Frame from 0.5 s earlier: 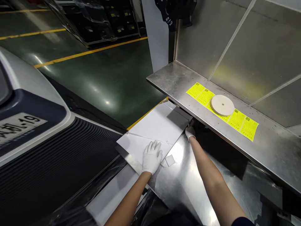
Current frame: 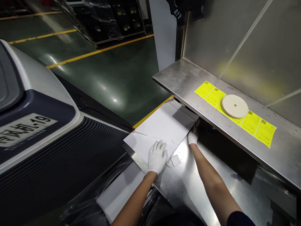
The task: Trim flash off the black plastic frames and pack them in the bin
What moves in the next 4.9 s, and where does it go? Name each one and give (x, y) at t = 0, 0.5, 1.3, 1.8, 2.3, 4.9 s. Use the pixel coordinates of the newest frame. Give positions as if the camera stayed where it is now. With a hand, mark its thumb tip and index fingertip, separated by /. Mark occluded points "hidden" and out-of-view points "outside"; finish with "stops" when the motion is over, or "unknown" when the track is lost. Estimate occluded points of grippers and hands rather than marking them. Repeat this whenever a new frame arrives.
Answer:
slim metal utility knife: (196, 126) (195, 128) (207, 175) stops
white paper sheet: (161, 132) (161, 132) (161, 132) (161, 132) (159, 132) (189, 205)
left hand: (166, 151)/(166, 143) (165, 150)/(166, 143) (172, 144)/(170, 141) (150, 156)/(151, 153) (141, 174)/(144, 170) (169, 162)/(169, 157)

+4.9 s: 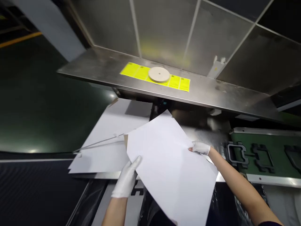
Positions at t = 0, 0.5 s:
white paper sheet: (172, 166) (238, 182)
left hand: (141, 154)/(142, 153) (234, 188)/(224, 188)
right hand: (186, 149)/(187, 150) (275, 220)/(266, 221)

